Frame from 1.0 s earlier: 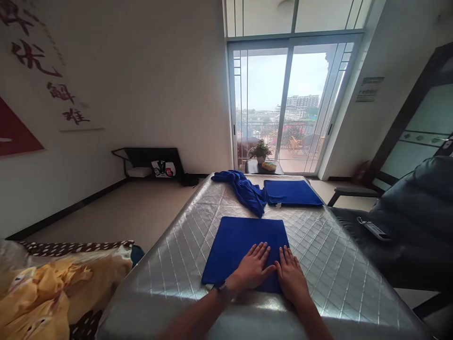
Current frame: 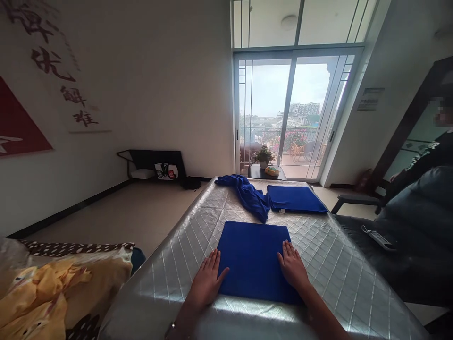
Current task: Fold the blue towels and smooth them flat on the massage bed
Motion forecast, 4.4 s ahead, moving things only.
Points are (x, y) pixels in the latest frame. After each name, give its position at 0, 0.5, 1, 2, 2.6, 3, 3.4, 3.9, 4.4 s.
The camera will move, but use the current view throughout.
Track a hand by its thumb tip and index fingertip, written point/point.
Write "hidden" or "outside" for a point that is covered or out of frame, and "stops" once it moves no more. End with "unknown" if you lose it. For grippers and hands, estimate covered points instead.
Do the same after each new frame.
left hand: (228, 268)/(220, 252) (288, 264)/(285, 247) (234, 253)/(226, 240) (270, 252)/(264, 239) (240, 241)/(234, 231) (235, 240)/(227, 230) (235, 240)/(227, 230) (252, 233)/(244, 225) (269, 235)/(263, 226)
right hand: (278, 254)/(283, 243) (283, 258)/(281, 245) (279, 255)/(282, 244) (279, 246)/(281, 236) (278, 245)/(281, 235) (278, 241)/(281, 232) (277, 236)/(281, 228) stops

